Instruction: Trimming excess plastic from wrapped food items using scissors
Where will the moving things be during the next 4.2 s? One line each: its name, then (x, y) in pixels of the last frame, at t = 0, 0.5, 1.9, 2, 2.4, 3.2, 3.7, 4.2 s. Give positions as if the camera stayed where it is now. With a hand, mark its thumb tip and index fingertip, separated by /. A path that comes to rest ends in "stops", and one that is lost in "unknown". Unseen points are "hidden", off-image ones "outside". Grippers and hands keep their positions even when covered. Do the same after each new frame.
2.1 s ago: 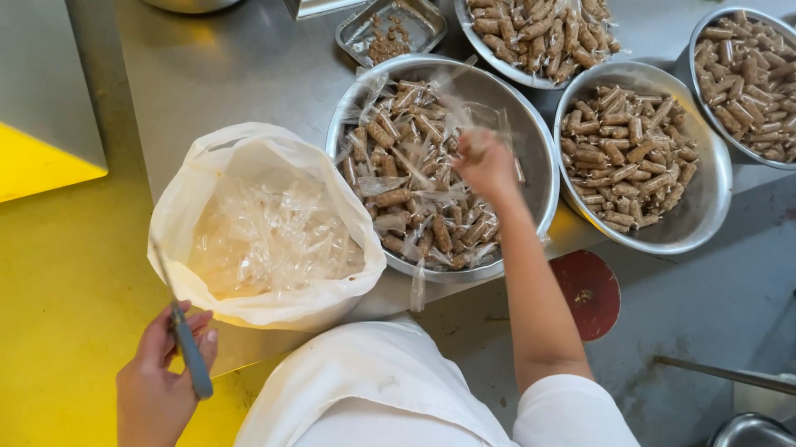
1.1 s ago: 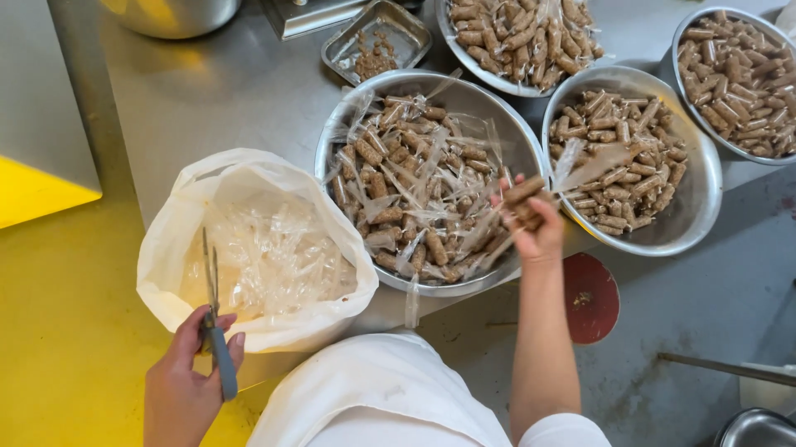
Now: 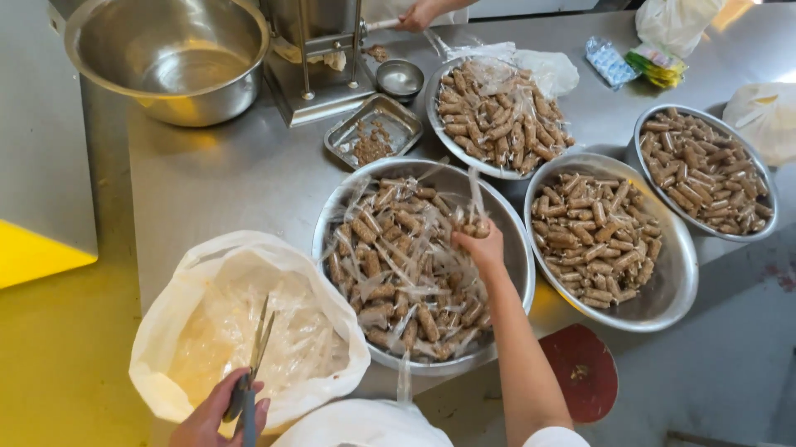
grey-handled scissors: (250, 382) (279, 412) (275, 428) (271, 426) (277, 431) (279, 435) (275, 434) outside
bunch of wrapped sausages: (471, 227) (469, 238) (317, 331) (312, 333) (320, 328) (317, 336) (313, 356) (317, 357)
left hand: (267, 408)/(245, 371) (293, 443)/(278, 408) outside outside outside outside outside outside
right hand: (453, 236)/(470, 221) (469, 231)/(482, 215) (313, 358)/(305, 327) (313, 361)/(303, 330) (321, 354)/(312, 324) (315, 364)/(302, 333) (316, 385)/(293, 349) (324, 385)/(303, 353)

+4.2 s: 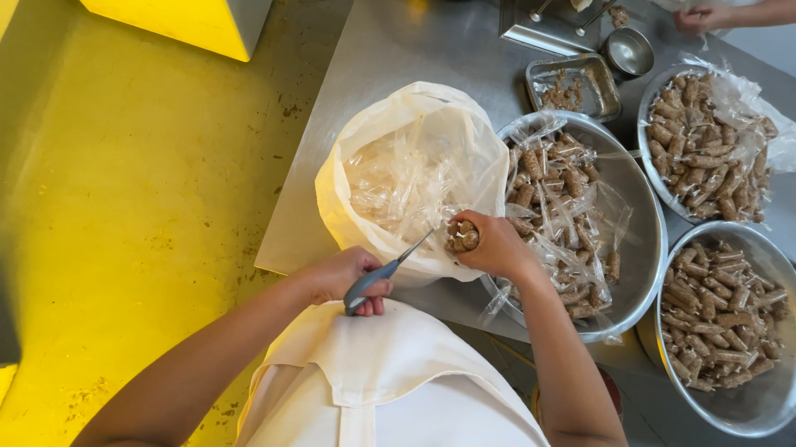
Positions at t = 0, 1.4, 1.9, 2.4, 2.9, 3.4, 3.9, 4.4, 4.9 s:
grey-handled scissors: (389, 268) (437, 280) (435, 276) (431, 268) (433, 269) (438, 273) (438, 261) (436, 262) (440, 272)
bunch of wrapped sausages: (463, 235) (516, 196) (513, 198) (503, 200) (499, 201) (513, 197) (502, 205) (502, 206) (508, 203)
left hand: (389, 292)/(386, 297) (448, 307)/(444, 315) (441, 305)/(438, 310) (437, 291)/(436, 300) (443, 296)/(439, 305) (442, 303)/(443, 310) (447, 287)/(447, 297) (443, 285)/(444, 297) (445, 301)/(447, 312)
right hand: (457, 260)/(449, 225) (532, 184)/(529, 178) (528, 185)/(522, 179) (520, 183)/(514, 177) (515, 185)/(507, 181) (531, 183)/(523, 177) (518, 191)/(514, 182) (515, 194)/(511, 193) (528, 188)/(520, 184)

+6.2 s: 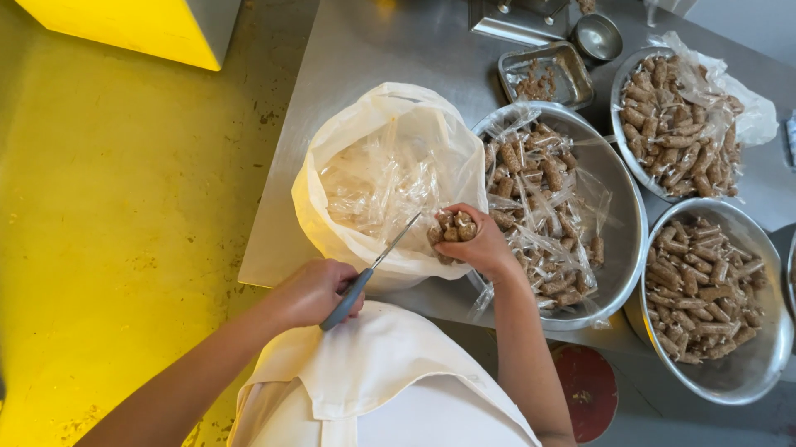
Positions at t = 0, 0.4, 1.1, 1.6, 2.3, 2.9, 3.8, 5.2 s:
grey-handled scissors: (366, 274) (376, 271) (369, 258) (303, 169) (322, 129) (324, 159) (459, 183) (476, 263)
bunch of wrapped sausages: (453, 230) (450, 228) (503, 230) hidden hidden hidden hidden hidden
bunch of wrapped sausages: hidden hidden hidden hidden hidden (616, 252) (591, 235) (623, 206)
left hand: (360, 305)/(357, 302) (359, 301)/(352, 290) (370, 288)/(364, 285) (317, 204)/(307, 174) (323, 157)/(311, 124) (340, 170)/(326, 140) (462, 191)/(463, 165) (491, 294)/(480, 267)
right hand: (435, 254)/(439, 217) (434, 253)/(439, 218) (483, 237)/(499, 211) (663, 244)/(669, 236) (439, 272)/(431, 256) (609, 258)/(628, 250) (579, 246)/(587, 237) (601, 211)/(618, 190)

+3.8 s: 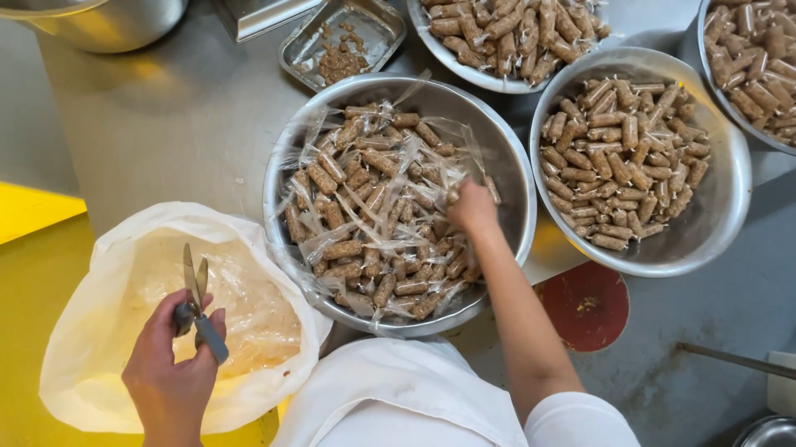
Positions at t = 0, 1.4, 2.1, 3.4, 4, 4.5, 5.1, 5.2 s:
grey-handled scissors: (199, 313) (276, 376) (192, 439) outside (204, 430) (183, 436) outside outside
bunch of wrapped sausages: (458, 194) (425, 186) (254, 320) (247, 314) (256, 331) (247, 334) (248, 253) (245, 255)
left hand: (216, 312)/(186, 294) (301, 407)/(292, 370) outside outside outside outside outside outside
right hand: (451, 214)/(457, 197) (397, 215)/(411, 171) (239, 368)/(221, 323) (242, 360)/(219, 322) (258, 365)/(234, 339) (246, 373)/(219, 347) (210, 264)/(235, 232) (214, 266)/(223, 237)

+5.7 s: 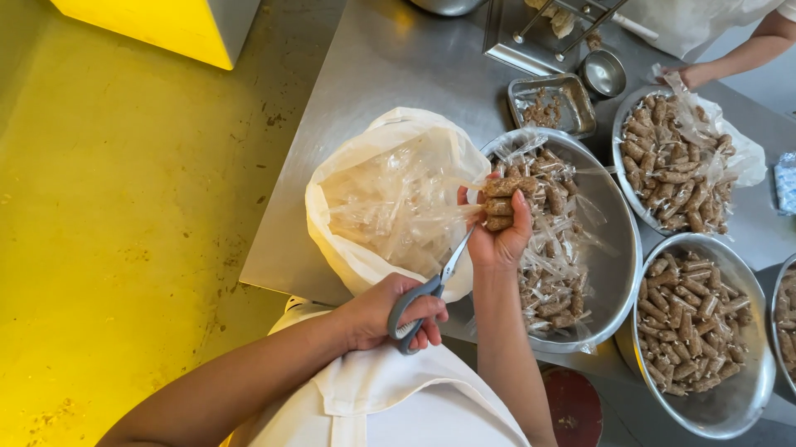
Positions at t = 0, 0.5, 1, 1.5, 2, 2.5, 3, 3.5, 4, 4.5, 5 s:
grey-handled scissors: (434, 286) (430, 287) (426, 283) (415, 270) (412, 274) (386, 267) (371, 265) (362, 245) (431, 244) (438, 237) (449, 229)
bunch of wrapped sausages: (504, 202) (497, 210) (489, 215) (489, 214) (476, 218) (457, 221) (444, 223) (748, 305) hidden hidden hidden
bunch of wrapped sausages: hidden hidden hidden hidden hidden hidden hidden hidden (553, 184) (594, 176) (608, 165)
left hand: (445, 306)/(444, 320) (442, 316)/(440, 325) (436, 310)/(434, 317) (424, 293)/(421, 300) (414, 304)/(412, 307) (380, 301)/(374, 285) (382, 289)/(372, 300) (371, 269)/(368, 277) (441, 267)/(438, 266) (452, 255)/(447, 258) (463, 248)/(457, 248)
right hand: (516, 193)/(511, 183) (510, 200)/(504, 193) (502, 206)/(497, 201) (503, 202)/(499, 203) (476, 207)/(483, 208) (435, 223)/(456, 201) (428, 233)/(440, 208) outside/(754, 330) (560, 198)/(559, 192) (592, 187)/(598, 175) (592, 171)/(605, 162)

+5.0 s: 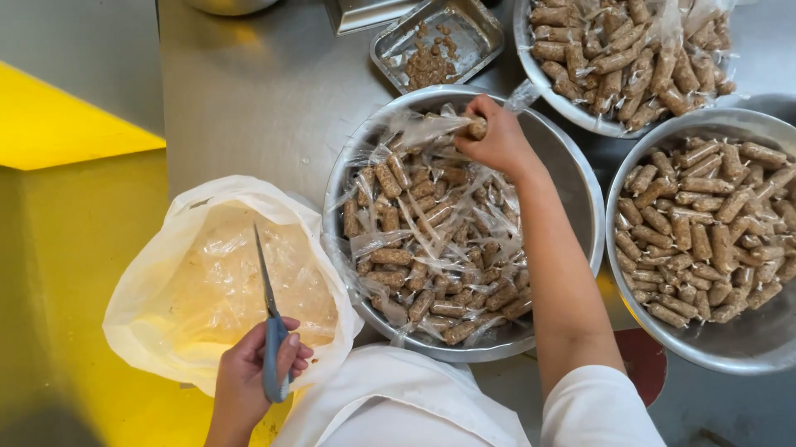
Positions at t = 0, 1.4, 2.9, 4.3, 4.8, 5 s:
grey-handled scissors: (274, 319) (279, 338) (265, 384) (227, 394) (228, 400) (224, 407)
bunch of wrapped sausages: (474, 125) (527, 199) (334, 252) (305, 280) (291, 300) (291, 301)
left hand: (295, 336)/(300, 330) (301, 361)/(302, 347) (273, 422)/(269, 405) (234, 431)/(246, 427) (233, 439)/(248, 429) (227, 446)/(244, 435)
right hand: (459, 140)/(468, 124) (521, 209)/(545, 199) (326, 273)/(336, 239) (316, 273)/(299, 267) (294, 289)/(281, 287) (298, 292)/(284, 288)

